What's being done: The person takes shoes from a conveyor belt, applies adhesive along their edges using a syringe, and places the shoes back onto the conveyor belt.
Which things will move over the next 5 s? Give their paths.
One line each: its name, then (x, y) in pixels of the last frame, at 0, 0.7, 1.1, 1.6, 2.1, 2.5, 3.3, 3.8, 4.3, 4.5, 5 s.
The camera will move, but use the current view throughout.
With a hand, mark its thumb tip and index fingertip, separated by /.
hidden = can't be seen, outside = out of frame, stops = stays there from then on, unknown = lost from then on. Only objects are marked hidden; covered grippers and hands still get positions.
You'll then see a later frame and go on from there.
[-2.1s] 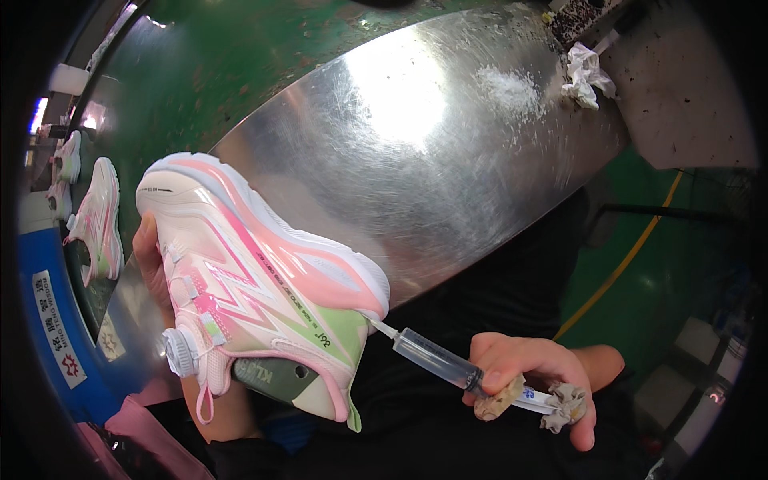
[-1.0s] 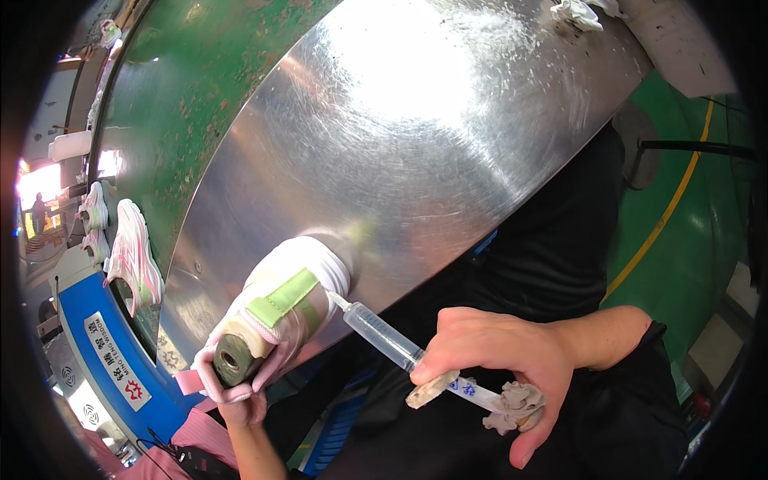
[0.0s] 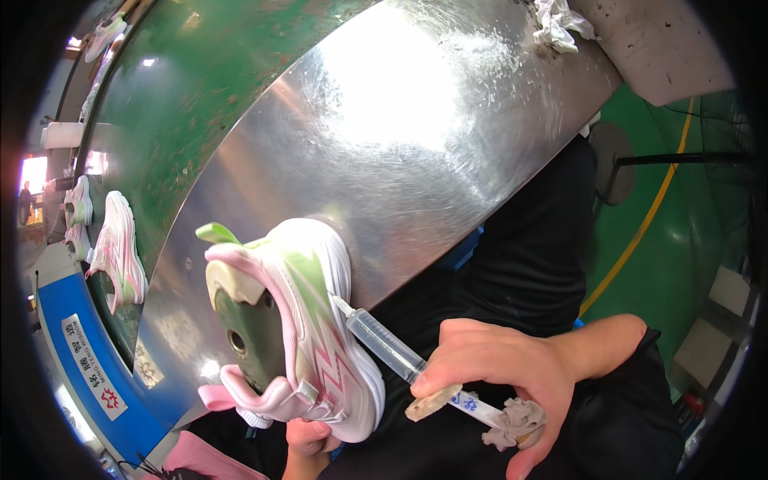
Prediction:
clear adhesive syringe: (414, 368) (514, 420) (584, 423) (581, 398) (549, 381) (541, 376) (531, 155) (476, 216) (357, 248) (356, 248) (343, 232)
pink and white sneaker: (294, 326) (320, 314) (347, 304) (351, 282) (350, 248) (340, 239) (276, 322) (265, 303) (263, 304) (261, 303) (255, 301)
left hand: (322, 423)/(317, 365) (388, 404)/(402, 320) (437, 369)/(435, 278) (450, 319)/(434, 217) (436, 308)/(451, 234) (419, 307)/(467, 245) (252, 408)/(256, 363) (276, 395)/(174, 332) (288, 373)/(181, 335) (287, 372)/(181, 335) (280, 369)/(171, 337)
right hand: (501, 468)/(431, 381) outside/(522, 442) unknown

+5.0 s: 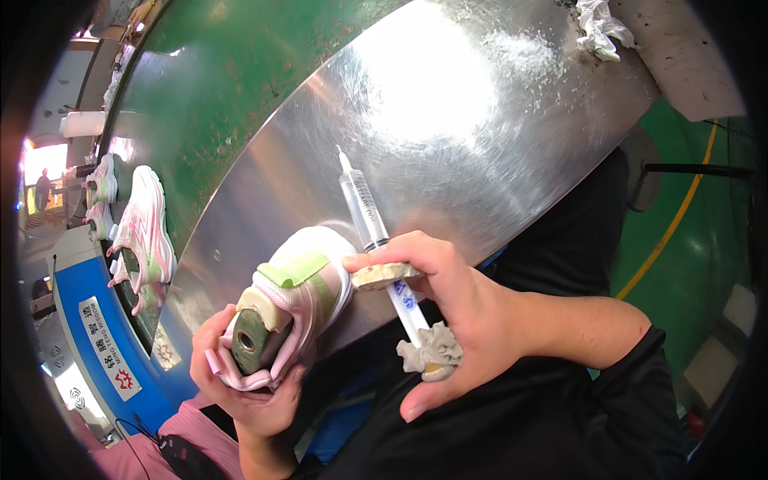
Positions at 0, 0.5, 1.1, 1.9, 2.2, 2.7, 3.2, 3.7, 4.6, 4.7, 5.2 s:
clear adhesive syringe: (377, 246) (489, 121) (496, 123) (509, 159) (563, 111) (594, 156) (473, 432) (335, 474) (318, 472) (324, 465) (378, 385)
pink and white sneaker: (286, 306) (236, 65) outside stops
pink and white sneaker: (145, 226) (145, 226) (145, 226) (199, 246) (240, 250) (275, 240) (250, 331) (244, 369) (244, 367) (241, 358) (216, 334)
left hand: (304, 368)/(199, 337) (219, 53)/(184, 45) (179, 238)/(183, 238) (225, 284)/(175, 255) (251, 305)/(206, 249) (196, 181)/(202, 163) (207, 320)/(185, 228) (245, 380)/(183, 285) (238, 369)/(184, 277) (234, 359)/(183, 266) (174, 327)/(177, 240)
right hand: (406, 408)/(380, 245) (457, 263)/(487, 124) (469, 244)/(493, 126) (493, 255)/(505, 145) (576, 224)/(569, 96) (650, 286)/(598, 117) unknown

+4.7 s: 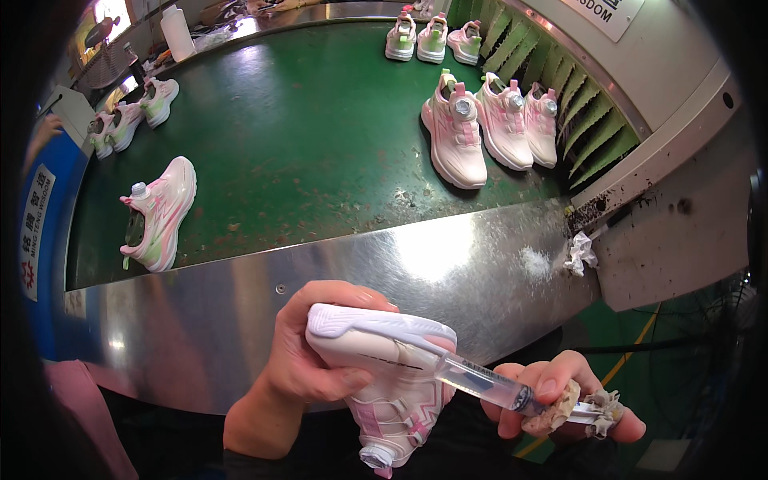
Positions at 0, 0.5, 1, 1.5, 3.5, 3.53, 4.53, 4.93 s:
clear adhesive syringe: (514, 396) (501, 381) (487, 387) (485, 417) (460, 408) (459, 409) (531, 459) (553, 450)
pink and white sneaker: (386, 378) (388, 353) (380, 338) (358, 343) (323, 383) (329, 383) (410, 383) (442, 375)
left hand: (370, 379)/(363, 298) (340, 337)/(335, 272) (309, 290)/(342, 257) (264, 265)/(293, 253) (262, 445)/(264, 413) (270, 449)/(272, 416) (425, 453)/(433, 403) (461, 423)/(468, 367)
right hand: (641, 424)/(548, 392) (613, 420)/(530, 378) (588, 428)/(504, 384) (574, 455)/(501, 420) (520, 475)/(467, 411) (519, 477)/(466, 412) outside/(551, 458) outside/(570, 456)

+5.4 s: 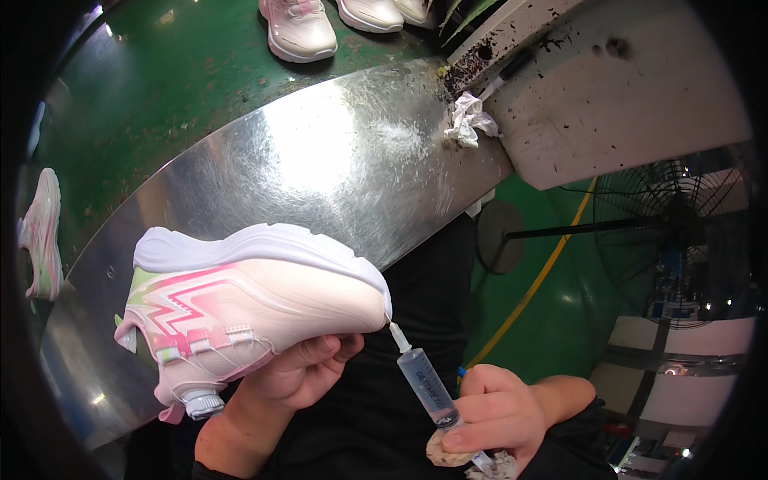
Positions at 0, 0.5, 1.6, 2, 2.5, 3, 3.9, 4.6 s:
clear adhesive syringe: (442, 408) (412, 397) (473, 366) (417, 278) (418, 247) (428, 205) (420, 212) (444, 250)
pink and white sneaker: (246, 310) (240, 281) (226, 292) (191, 314) (259, 20) stops
pink and white sneaker: (42, 234) (42, 234) (42, 234) (42, 234) (42, 234) (42, 234) (61, 228) (143, 294)
left hand: (328, 338)/(323, 261) (317, 331)/(340, 281) (306, 373)/(328, 331) (222, 417)/(216, 336) (214, 198)/(235, 216) (222, 229)/(218, 208) (51, 271)/(37, 244) (91, 237)/(96, 226)
right hand: outside/(446, 446) (417, 476)/(404, 425) (421, 447)/(466, 400) (409, 390)/(419, 293) (410, 345)/(413, 255) (424, 279)/(419, 205) (409, 287)/(410, 193) (447, 343)/(432, 227)

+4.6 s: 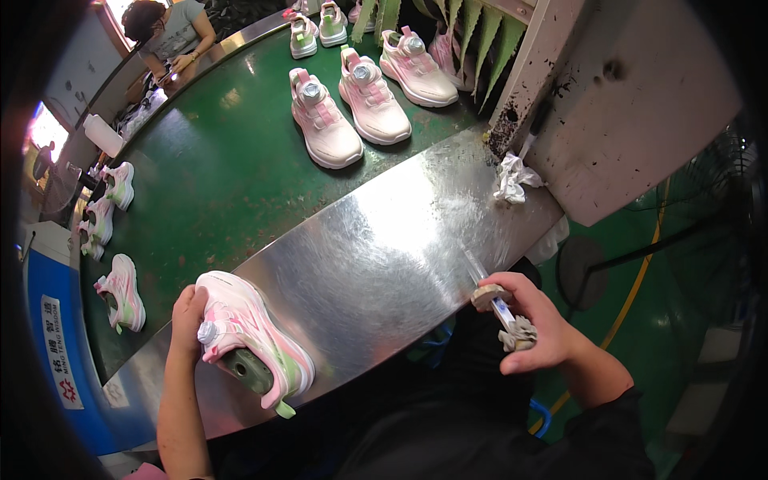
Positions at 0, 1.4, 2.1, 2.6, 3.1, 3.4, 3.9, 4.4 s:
clear adhesive syringe: (492, 298) (355, 395) (366, 385) (383, 364) (391, 348) (394, 352) (416, 372) (439, 384)
pink and white sneaker: (250, 340) (188, 362) (201, 347) (256, 349) (285, 338) (293, 336) (299, 337) (305, 339)
left hand: (201, 293)/(205, 286) (300, 391)/(261, 321) (285, 381)/(255, 306) (252, 353)/(245, 283) (228, 320)/(270, 272) (223, 311)/(262, 266) (224, 298)/(259, 261) (219, 288)/(250, 269)
right hand: (495, 371)/(483, 280) (528, 447)/(350, 393) (535, 453)/(366, 387) (557, 423)/(382, 361) (533, 392)/(400, 343) (532, 399)/(403, 349) (536, 419)/(426, 373) (546, 423)/(449, 388)

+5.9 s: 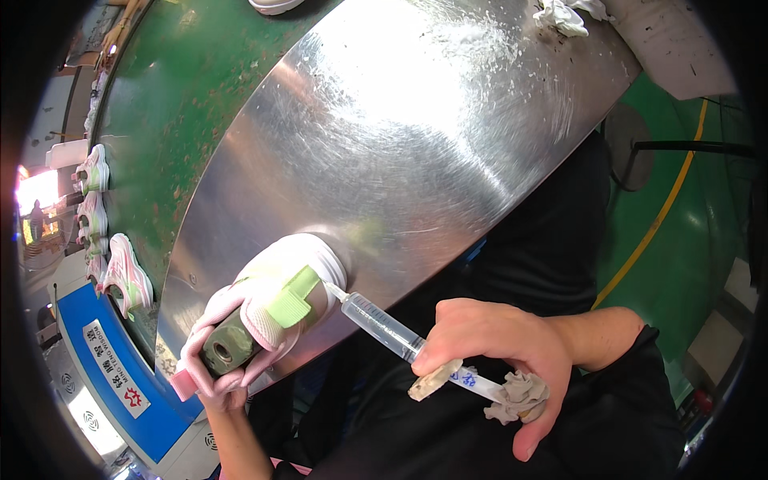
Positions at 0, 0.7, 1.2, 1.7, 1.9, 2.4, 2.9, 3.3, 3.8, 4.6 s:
clear adhesive syringe: (412, 348) (411, 366) (408, 390) (455, 447) (499, 460) (564, 465) (558, 442) (534, 416) (530, 402) (530, 396)
pink and white sneaker: (266, 312) (280, 326) (300, 326) (307, 327) (316, 332) (335, 324) (336, 309) (328, 278) (323, 271) (320, 271)
left hand: (238, 379)/(206, 332) (268, 389)/(226, 358) (322, 421)/(324, 366) (365, 421)/(373, 344) (356, 401)/(405, 328) (424, 385)/(433, 279) (429, 352)/(420, 231) (413, 332)/(450, 264) (414, 337)/(452, 259) (419, 334)/(456, 256)
right hand: (521, 463)/(414, 362) (507, 476)/(412, 385) outside/(411, 421) outside/(456, 477) outside unknown

